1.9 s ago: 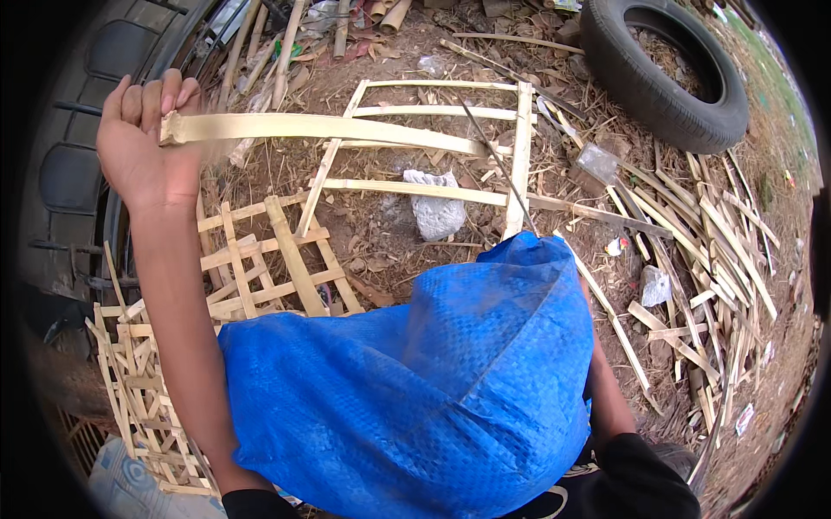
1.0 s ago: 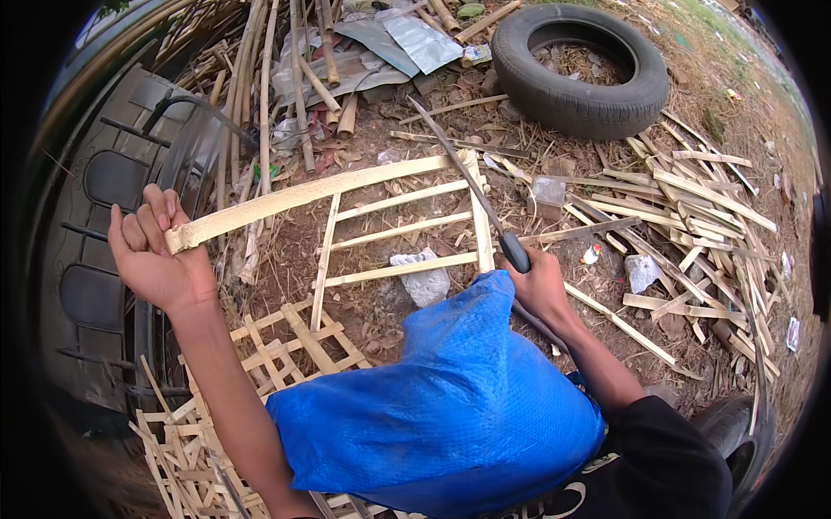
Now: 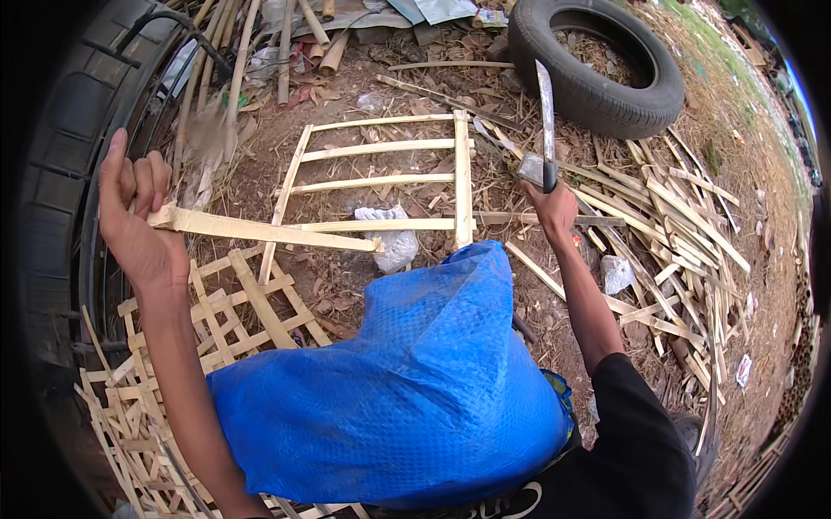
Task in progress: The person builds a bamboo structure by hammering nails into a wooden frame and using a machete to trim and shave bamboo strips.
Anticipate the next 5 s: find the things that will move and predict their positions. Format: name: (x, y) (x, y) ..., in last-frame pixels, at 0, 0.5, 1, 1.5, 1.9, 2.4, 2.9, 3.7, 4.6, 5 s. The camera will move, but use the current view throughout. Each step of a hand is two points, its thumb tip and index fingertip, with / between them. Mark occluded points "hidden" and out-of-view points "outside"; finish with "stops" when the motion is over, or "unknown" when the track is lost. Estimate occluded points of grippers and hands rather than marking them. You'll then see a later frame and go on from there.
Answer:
flat bamboo strip: (266, 232) (246, 193) (287, 215) (410, 153) (534, 147) (545, 156) (561, 164) (535, 158) (510, 184) (496, 172)
machete with dark handle: (548, 136) (554, 130) (571, 169) (561, 268) (532, 226) (546, 232) (549, 270) (544, 271) (574, 263) (548, 261)
small grey block: (532, 170) (537, 169) (526, 205) (512, 261) stops
left hand: (119, 138)/(123, 204) (187, 134)/(204, 112) (137, 138)/(146, 166) outside/(216, 6) outside/(526, 62) (551, 5)/(554, 61) outside/(567, 37) (579, 94)/(538, 126) (493, 60)/(503, 103) (496, 52)/(498, 93)
right hand: (525, 185)/(551, 194) (523, 179)/(550, 185) (528, 220)/(542, 212) (525, 297)/(549, 289) (492, 287)/(523, 269) (516, 281)/(535, 280) (561, 308)/(545, 336) (549, 312)/(538, 338) (564, 318)/(546, 343) (556, 312)/(546, 339)

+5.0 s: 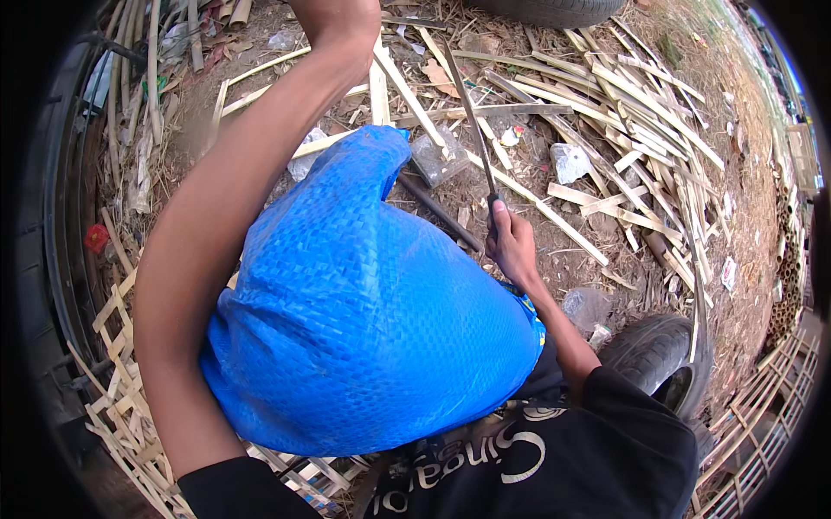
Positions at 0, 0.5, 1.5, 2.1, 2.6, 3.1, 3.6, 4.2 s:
flat bamboo strip: (382, 57) (423, 49) (416, 71) (419, 75) (428, 83) (439, 90) (412, 69) (413, 64)
machete with dark handle: (480, 149) (470, 162) (462, 164) (471, 155) (472, 156) (466, 158) (458, 161) (465, 141)
left hand: outside outside outside/(377, 15) outside/(390, 9) outside/(391, 1) outside outside/(390, 0) outside
right hand: (500, 203)/(495, 235) (484, 215)/(475, 246) (483, 214)/(474, 248) (494, 205)/(480, 243) (489, 209)/(479, 245) (485, 207)/(480, 244) (484, 210)/(478, 247) (484, 188)/(475, 227)

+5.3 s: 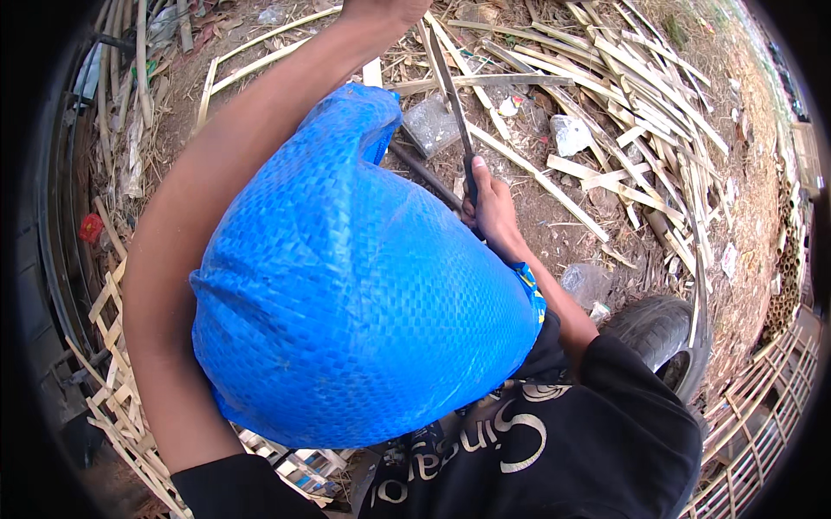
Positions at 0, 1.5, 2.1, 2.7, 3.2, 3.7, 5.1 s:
flat bamboo strip: (426, 36) (408, 55) (401, 57) (415, 84) (351, 55) outside (375, 14)
machete with dark handle: (460, 119) (446, 123) (462, 112) (448, 142) (441, 124) (494, 96) (475, 119)
right hand: (479, 158)/(470, 198) (468, 161)/(459, 200) (478, 158)/(469, 198) (469, 167)/(464, 204) (471, 165)/(460, 205) (474, 163)/(487, 187) (518, 176)/(507, 215)

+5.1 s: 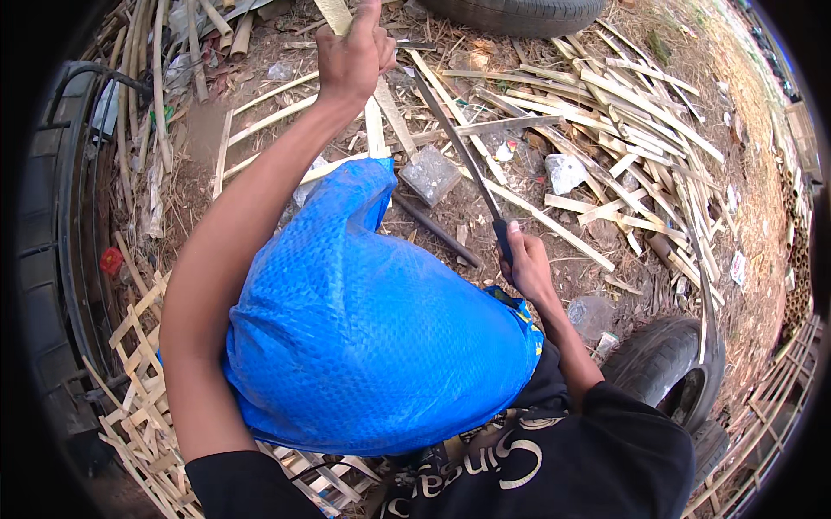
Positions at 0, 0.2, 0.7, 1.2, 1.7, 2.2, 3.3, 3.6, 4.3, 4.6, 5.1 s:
flat bamboo strip: (374, 80) (387, 88) (382, 87) (397, 90) (427, 73) (512, 128) (381, 26) (390, 39) (417, 39) (413, 38) (418, 7)
machete with dark handle: (473, 169) (491, 146) (473, 193) (551, 161) (607, 140) (624, 133) (505, 179) (490, 145) (474, 177) (488, 141) (482, 181)
left hand: outside/(357, 51) outside/(367, 44) outside/(348, 34) outside/(330, 34) outside/(389, 22) (524, 164)/(552, 104) outside outside outside outside outside
right hand: (515, 219)/(508, 257) (525, 215)/(506, 257) (503, 244)/(498, 277) (519, 215)/(531, 232) (568, 189)/(572, 203) (580, 158)/(576, 168) (514, 222)/(509, 258) (508, 212)/(501, 247) (497, 215)/(486, 256) (510, 212)/(494, 251) (501, 218)/(489, 251)

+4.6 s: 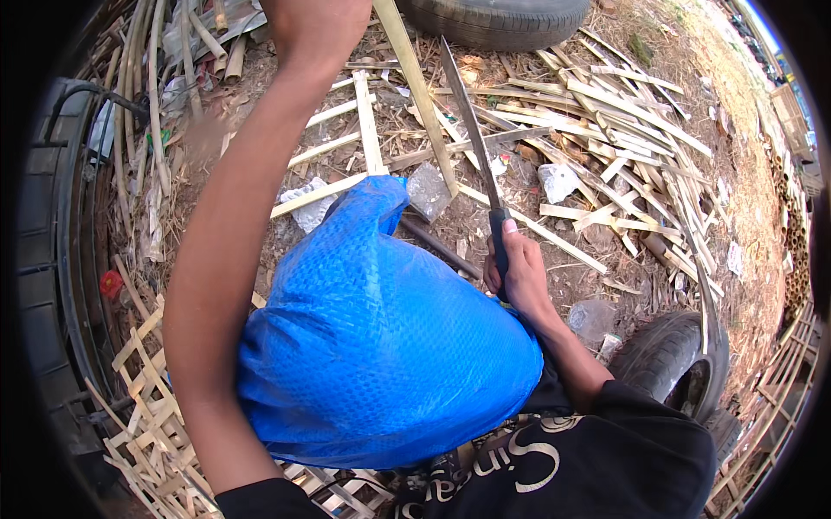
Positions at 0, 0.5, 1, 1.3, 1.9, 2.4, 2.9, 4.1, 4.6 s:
flat bamboo strip: (408, 60) (410, 29) (433, 42) (434, 51) (478, 81) (447, 44) (456, 58) (421, 18) (436, 60)
machete with dark handle: (480, 156) (477, 195) (544, 23) outside outside outside outside outside hidden
left hand: outside outside outside outside (466, 26)/(490, 32) outside (465, 20)/(477, 24) outside (429, 36)/(456, 47)
right hand: (506, 223)/(492, 262) (497, 229)/(487, 263) (562, 161)/(555, 157) (535, 88)/(560, 94) outside (574, 70)/(582, 82) outside (540, 39)/(576, 13) unknown

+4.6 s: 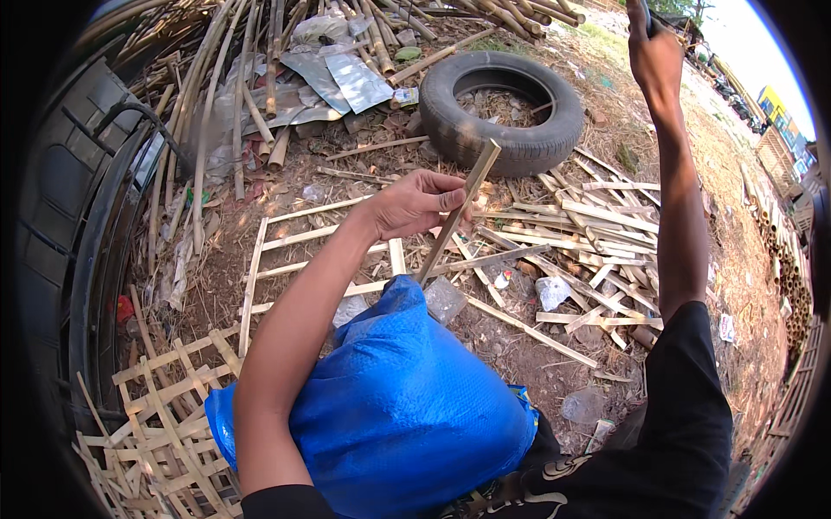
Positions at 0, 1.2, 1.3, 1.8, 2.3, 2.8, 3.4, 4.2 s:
flat bamboo strip: (461, 205) (433, 200) (431, 199) (445, 202) (428, 196) (432, 196) (428, 195) (398, 202)
machete with dark handle: (645, 13) (491, 274) (490, 275) (484, 280) (498, 249) (472, 240) (455, 239) (450, 281)
left hand: (459, 188)/(474, 195) (413, 118)/(429, 115) (411, 115)/(427, 112) (438, 119)/(438, 142) (411, 103)/(430, 118) (400, 104)/(421, 100) (420, 110)/(419, 94) (365, 104)/(378, 133)
right hand: (626, 11)/(631, 49) (506, 324)/(504, 349) (506, 324)/(504, 349) (500, 325)/(497, 353) (519, 308)/(508, 345) (508, 302)/(493, 352) (492, 299)/(486, 353) (472, 310)/(474, 351)

